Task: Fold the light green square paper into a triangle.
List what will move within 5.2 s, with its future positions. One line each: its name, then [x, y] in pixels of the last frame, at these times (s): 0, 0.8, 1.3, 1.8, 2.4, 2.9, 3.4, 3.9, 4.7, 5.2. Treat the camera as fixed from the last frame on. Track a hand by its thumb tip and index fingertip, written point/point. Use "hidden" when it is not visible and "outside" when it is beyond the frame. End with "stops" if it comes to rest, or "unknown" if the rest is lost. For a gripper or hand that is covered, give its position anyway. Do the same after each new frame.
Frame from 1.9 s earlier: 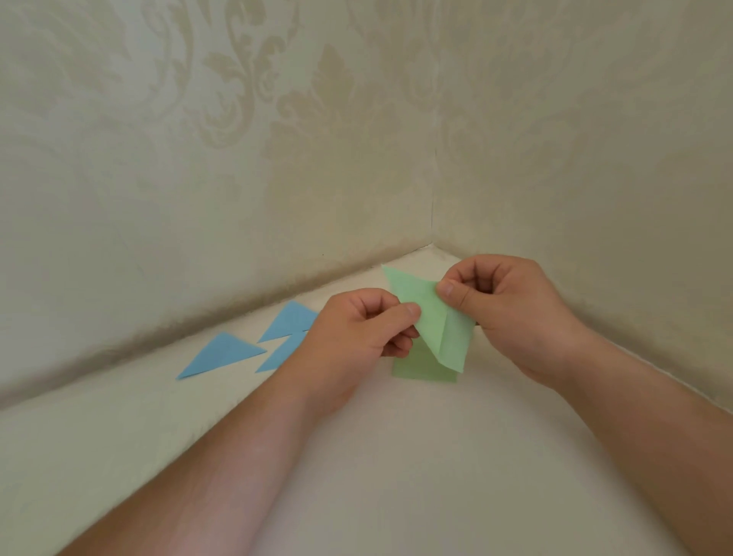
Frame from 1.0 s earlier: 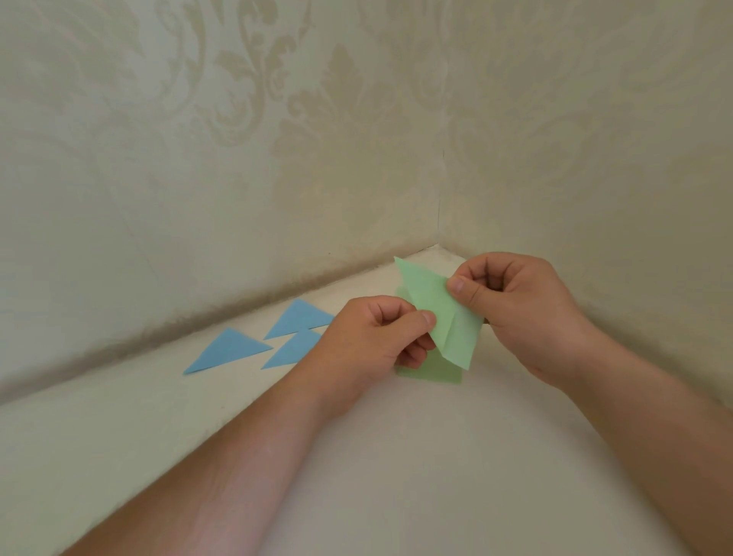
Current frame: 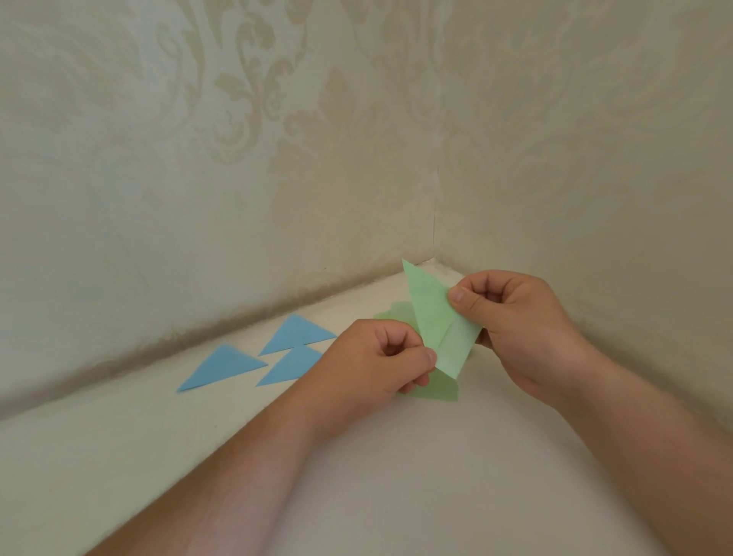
light green folding paper: [443, 320] [437, 326] [428, 338] [429, 351] [425, 292] [417, 293] [416, 292] [413, 277] [413, 281] [413, 287]
left hand: [431, 354]/[419, 375] [429, 335]/[414, 357] [399, 294]/[403, 310] [404, 310]/[392, 287] [397, 306]/[392, 291] [404, 323]/[405, 297] [403, 318]/[405, 285] [404, 299]/[404, 289] [398, 298]/[389, 299] [395, 301]/[378, 290]
right hand: [452, 291]/[453, 303] [445, 297]/[444, 308] [434, 307]/[435, 316] [428, 320]/[433, 326] [440, 305]/[433, 285] [441, 305]/[440, 289] [447, 301]/[444, 299] [447, 292]/[444, 286] [439, 291]/[462, 290] [439, 295]/[458, 280]

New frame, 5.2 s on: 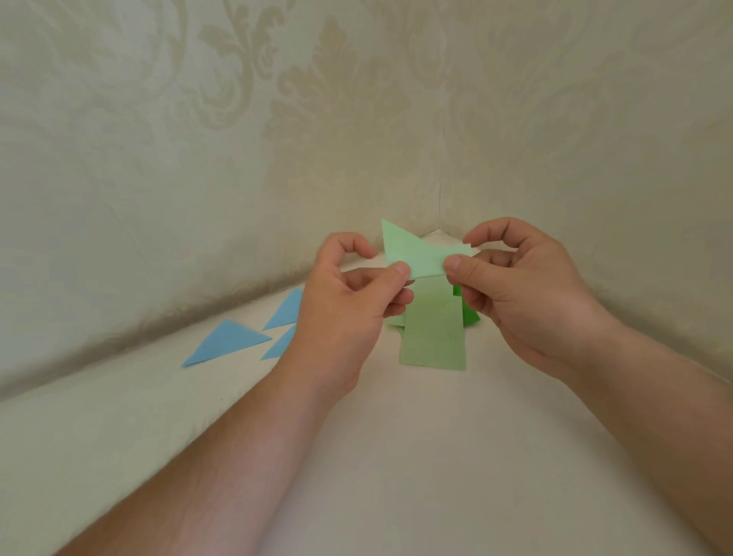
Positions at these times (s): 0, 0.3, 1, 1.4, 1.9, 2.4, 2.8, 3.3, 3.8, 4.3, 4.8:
light green folding paper: [419, 254] [427, 260] [421, 274] [420, 290] [417, 304] [420, 310] [424, 308] [422, 301] [419, 294] [422, 284] [422, 276]
left hand: [401, 270]/[382, 258] [422, 292]/[429, 275] [404, 262]/[405, 258] [409, 270]/[416, 266] [417, 279]/[420, 290] [417, 291]/[422, 300] [412, 292]/[416, 299] [406, 286]/[408, 293] [403, 278]/[403, 284] [394, 265]/[399, 270] [392, 264]/[398, 260]
right hand: [447, 262]/[466, 246] [456, 266]/[467, 236] [451, 261]/[458, 251] [449, 266]/[452, 276] [442, 278]/[447, 289] [427, 297]/[432, 292] [433, 289]/[441, 291] [440, 280]/[443, 282] [450, 274]/[457, 281] [459, 265]/[466, 271] [462, 258]/[471, 267]

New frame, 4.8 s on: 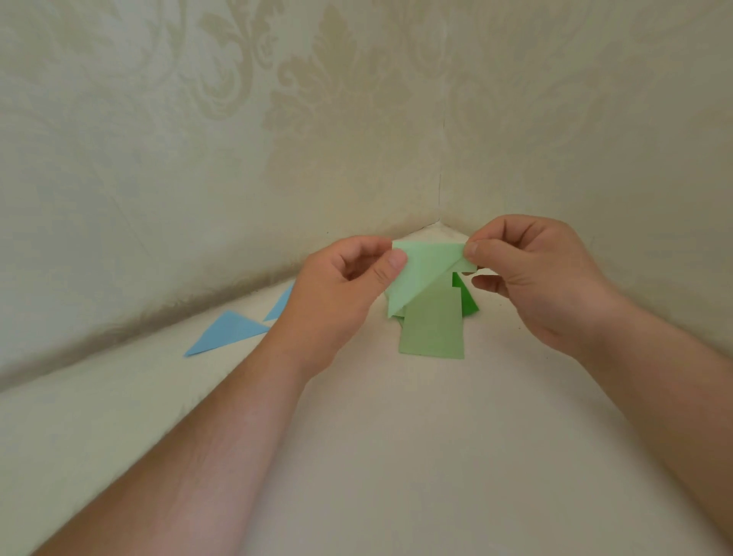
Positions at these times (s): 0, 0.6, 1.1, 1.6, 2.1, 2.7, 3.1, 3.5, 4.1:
light green folding paper: [421, 266] [434, 307] [420, 302] [431, 302] [418, 268] [425, 276] [422, 273] [411, 270] [415, 257]
left hand: [391, 254]/[398, 251] [402, 279]/[421, 262] [397, 272]/[415, 264] [383, 283]/[417, 281] [393, 269]/[388, 254] [408, 285]/[421, 260] [404, 289]/[425, 271] [397, 285]/[414, 275] [405, 293]/[431, 262]
right hand: [461, 248]/[470, 257] [436, 291]/[427, 272] [438, 288]/[449, 269] [439, 289]/[437, 261] [447, 269]/[456, 258] [445, 282]/[435, 283] [444, 283]/[432, 285] [459, 311]/[418, 286] [429, 299]/[430, 282]

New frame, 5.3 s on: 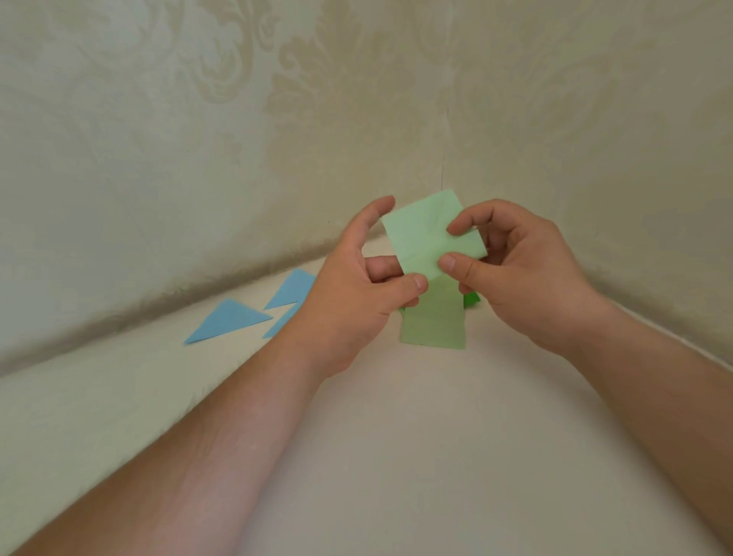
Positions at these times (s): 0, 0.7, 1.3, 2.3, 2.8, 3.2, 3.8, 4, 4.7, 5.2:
light green folding paper: [432, 238] [433, 238] [429, 233] [429, 229] [417, 231] [411, 224] [424, 216] [424, 216] [417, 218] [429, 288]
left hand: [421, 281]/[395, 203] [423, 288]/[430, 255] [418, 285]/[427, 258] [413, 274]/[415, 287] [413, 271]/[417, 282] [410, 267]/[412, 280] [411, 254]/[401, 278] [410, 256]/[411, 271] [398, 252]/[393, 252] [398, 270]/[416, 255]
right hand: [441, 261]/[453, 234] [441, 264]/[446, 223] [427, 285]/[427, 285] [438, 272]/[435, 273] [431, 272]/[457, 279] [433, 265]/[454, 274] [446, 253]/[469, 262] [444, 250]/[468, 261] [433, 264]/[447, 269] [429, 277]/[432, 227]

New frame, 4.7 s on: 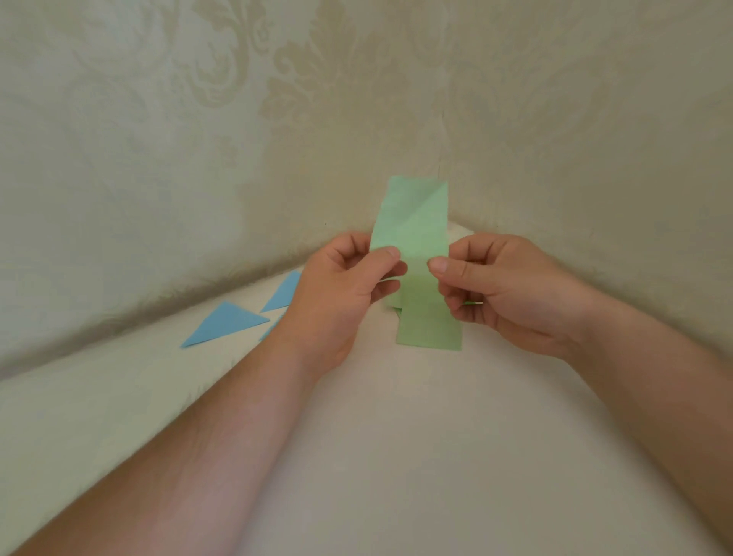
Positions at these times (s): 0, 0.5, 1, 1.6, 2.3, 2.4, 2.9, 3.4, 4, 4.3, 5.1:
light green folding paper: [412, 220] [424, 290] [430, 322] [407, 301] [406, 311] [405, 311] [404, 308] [400, 302] [409, 309] [402, 306] [417, 321]
left hand: [393, 254]/[389, 254] [394, 271]/[411, 257] [419, 272]/[422, 274] [403, 263]/[401, 251] [415, 278]/[401, 241] [417, 277]/[402, 240] [430, 264]/[418, 258] [416, 283]/[407, 261] [426, 283]/[416, 267] [415, 279]/[409, 265] [426, 288]/[424, 263]
right hand: [427, 265]/[442, 270] [424, 279]/[427, 229] [428, 273]/[426, 266] [431, 290]/[414, 264] [423, 285]/[421, 280] [427, 285]/[427, 281] [426, 287]/[430, 279] [434, 279]/[433, 263] [433, 279]/[438, 270] [432, 287]/[426, 267] [434, 285]/[447, 294]

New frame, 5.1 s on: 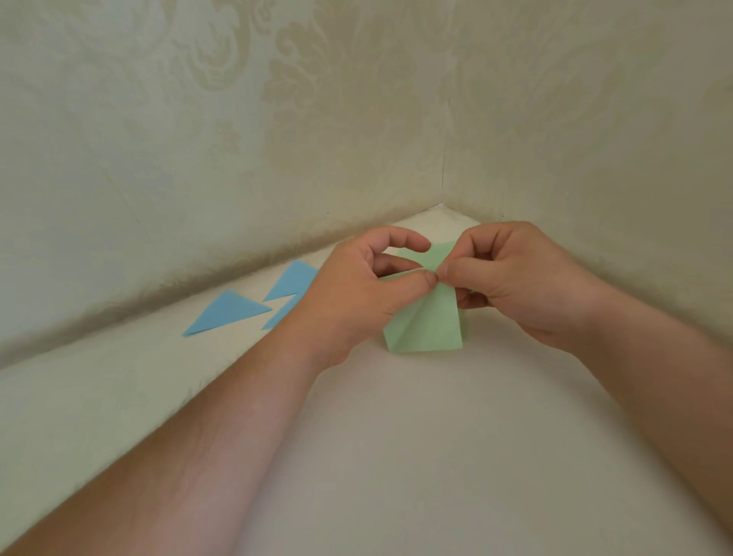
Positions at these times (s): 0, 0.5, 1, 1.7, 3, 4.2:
light green folding paper: [421, 311] [423, 301] [419, 298] [425, 307] [444, 283] [442, 261]
left hand: [431, 277]/[429, 252] [431, 283]/[415, 219] [428, 281]/[401, 207] [430, 270]/[432, 270] [404, 255]/[415, 262] [399, 252]/[401, 244]
right hand: [439, 274]/[452, 283] [439, 261]/[444, 275] [427, 275]/[433, 284] [436, 265]/[447, 278] [466, 241]/[476, 252] [453, 242]/[435, 245]

